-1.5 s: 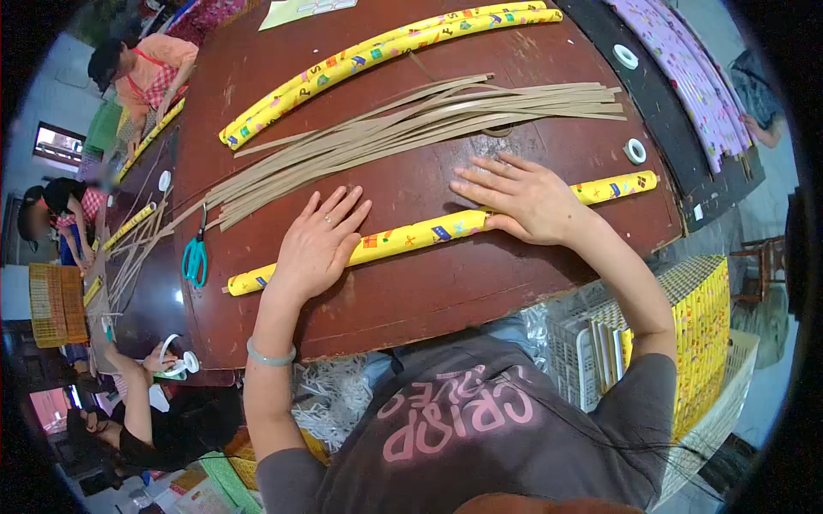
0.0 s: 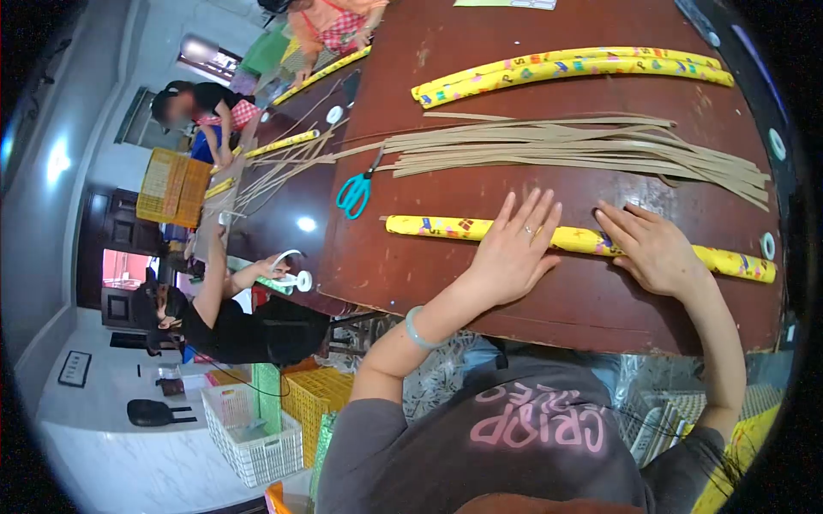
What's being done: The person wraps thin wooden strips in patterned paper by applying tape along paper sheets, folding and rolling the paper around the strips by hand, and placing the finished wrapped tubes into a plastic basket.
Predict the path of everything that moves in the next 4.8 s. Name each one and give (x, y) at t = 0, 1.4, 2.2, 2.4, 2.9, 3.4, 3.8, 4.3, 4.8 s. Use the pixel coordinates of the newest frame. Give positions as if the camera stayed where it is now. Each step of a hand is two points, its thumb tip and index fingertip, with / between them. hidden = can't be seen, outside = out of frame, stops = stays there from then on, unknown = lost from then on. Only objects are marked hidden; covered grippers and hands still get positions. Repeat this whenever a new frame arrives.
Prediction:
yellow wrapped paper tube: (576, 240) (571, 239) (633, 248) (633, 247) (628, 247) (623, 247) (625, 246) (603, 239) (576, 77)
left hand: (554, 260)/(555, 203) (491, 250)/(504, 211) (479, 240)/(494, 212) (477, 240)/(494, 212) unknown
right hand: (621, 267)/(603, 213) (616, 255)/(595, 223) (737, 300)/(757, 266) (754, 305)/(771, 277) unknown

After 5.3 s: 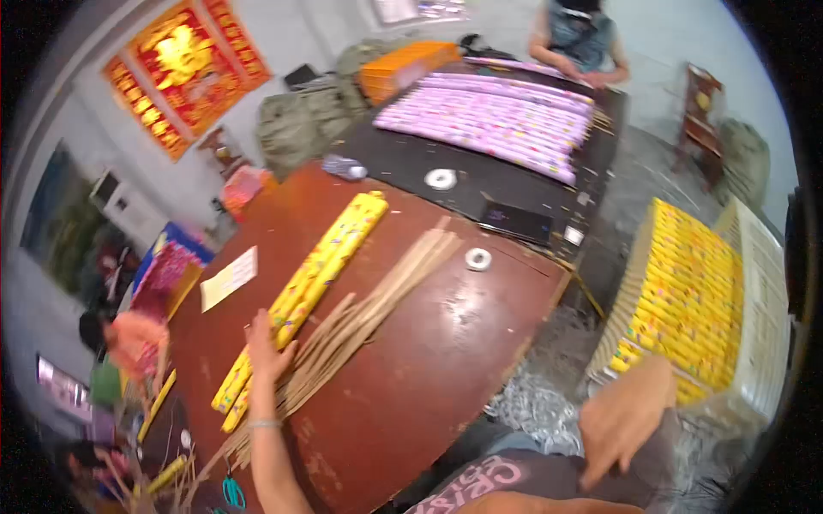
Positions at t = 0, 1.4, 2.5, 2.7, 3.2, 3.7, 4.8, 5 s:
yellow patterned paper roll with white inner side: hidden (673, 353) (464, 413) (402, 450) (395, 445) (390, 434) (387, 448) (379, 455)
white tape roll: (478, 260) (478, 260) (478, 260) (478, 260) (478, 260) (478, 260) (473, 263) (395, 361)
left hand: (292, 343)/(265, 312) (279, 322)/(259, 295) outside outside (347, 494)/(331, 479) (342, 490)/(332, 478) (344, 502)/(326, 491) (347, 503)/(327, 491)
right hand: (627, 471)/(584, 484) (651, 352)/(658, 337) (510, 249)/(496, 247) (504, 279)/(490, 276) (505, 304)/(494, 293) (458, 371)/(432, 359) (478, 269)/(466, 257) (407, 368)/(387, 363)

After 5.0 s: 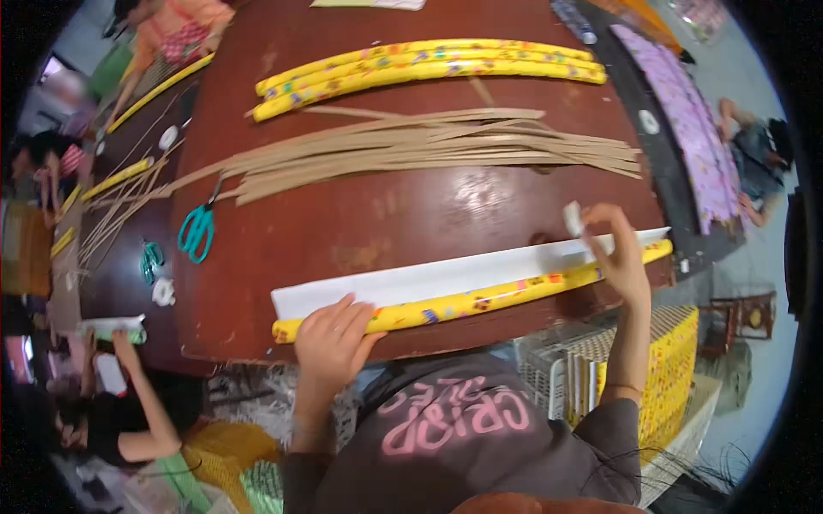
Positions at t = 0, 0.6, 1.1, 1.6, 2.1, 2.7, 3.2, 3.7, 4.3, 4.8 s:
yellow patterned paper roll with white inner side: (482, 301) (450, 298) (437, 300) (439, 309) (431, 309) (408, 303) (383, 301) (381, 301) (388, 302) (403, 305)
white tape roll: (574, 218) (400, 302) (393, 302) (399, 301) (393, 287) hidden hidden hidden hidden hidden
left hand: (381, 335)/(371, 307) (379, 336)/(385, 312) (377, 333)/(381, 300) (380, 333)/(371, 302) (358, 340)/(335, 307) (338, 341)/(304, 311) (335, 340)/(304, 310) (335, 340)/(305, 312) stops
right hand: (589, 238)/(588, 219) (409, 317)/(398, 294) (399, 321)/(391, 299) (405, 314)/(405, 303) (384, 289)/(384, 287) (302, 292)/(307, 289) (287, 290)/(299, 288) (288, 290)/(300, 284) stops

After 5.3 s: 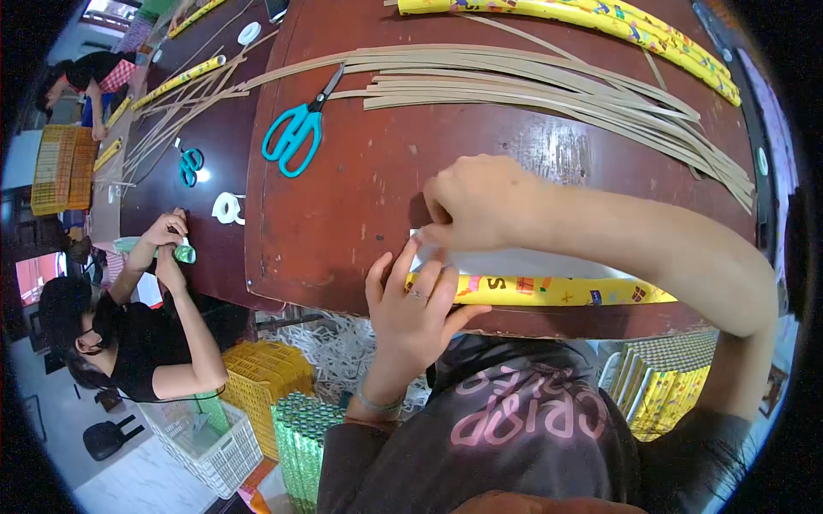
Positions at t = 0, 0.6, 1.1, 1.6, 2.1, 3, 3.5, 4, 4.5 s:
yellow patterned paper roll with white inner side: (589, 290) (595, 290) (604, 290) (605, 286) (602, 288) (575, 295) (585, 294) stops
white tape roll: hidden (574, 248) (620, 247) hidden hidden hidden hidden hidden hidden
left hand: (479, 306)/(450, 274) (478, 309)/(449, 276) (478, 309)/(447, 278) (479, 308)/(446, 282) (480, 309)/(440, 281) (414, 307)/(386, 263) (430, 281)/(415, 249) (410, 266)/(396, 245) (482, 275)/(470, 247)
right hand: (441, 242)/(455, 218) (574, 262)/(565, 246) (617, 269)/(606, 250) (614, 265)/(598, 243) (614, 260)/(595, 240) (571, 262)/(554, 242) stops

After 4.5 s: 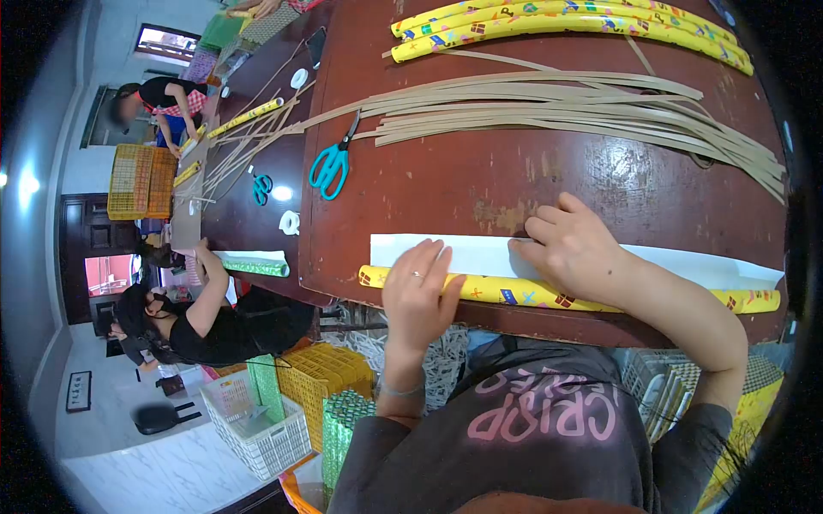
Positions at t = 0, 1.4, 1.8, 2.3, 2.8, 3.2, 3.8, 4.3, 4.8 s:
yellow patterned paper roll with white inner side: (561, 296) (590, 294) (593, 292) (601, 292) (605, 293) (601, 294) (572, 298) (614, 298) (616, 298)
white tape roll: hidden (694, 258) (690, 256) (686, 255) (684, 254) (684, 255) (636, 254) (669, 258) (698, 262)
left hand: (458, 273)/(444, 250) (535, 292)/(514, 254) (534, 295)/(511, 254) (532, 296)/(507, 255) (533, 296)/(508, 254) (529, 295)/(509, 254) (485, 277)/(480, 247) (615, 307)/(619, 264) (616, 310)/(615, 264)
right hand: (537, 262)/(522, 245) (687, 281)/(676, 260) (686, 282)/(670, 254) (683, 281)/(667, 254) (682, 278)/(668, 253) (684, 277)/(670, 250) (639, 274)/(627, 254) (636, 275)/(626, 253) (692, 283)/(693, 244)

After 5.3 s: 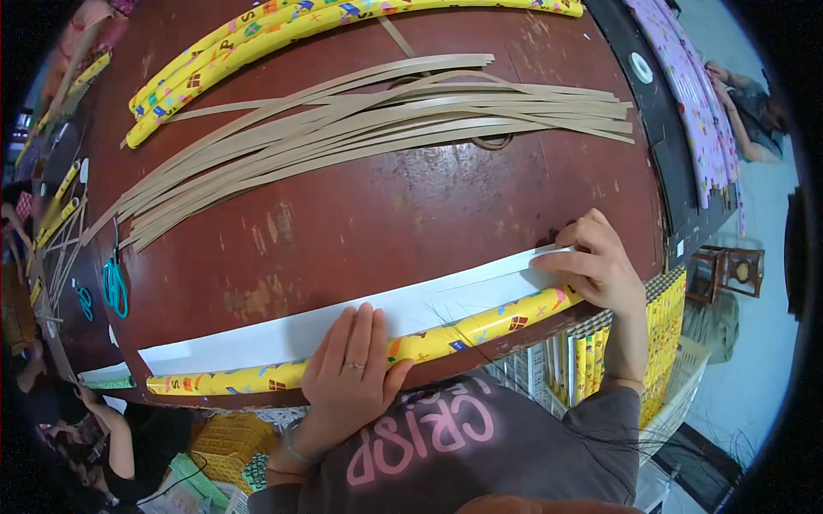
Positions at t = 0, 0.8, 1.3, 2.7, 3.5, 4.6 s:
yellow patterned paper roll with white inner side: (401, 347) (398, 348) (401, 347) (365, 364) (375, 358) (375, 353)
white tape roll: (561, 252) (554, 252) (553, 252) hidden (576, 261) hidden
left hand: (405, 358)/(376, 315) (402, 362)/(374, 315) (401, 362)/(372, 316) (468, 336)/(456, 296) (483, 339)/(472, 298) (479, 342)/(465, 298)
right hand: (561, 275)/(540, 262) (555, 281)/(536, 259) (556, 281)/(537, 258) (485, 307)/(476, 288) (569, 285)/(557, 271) (562, 286)/(551, 264)

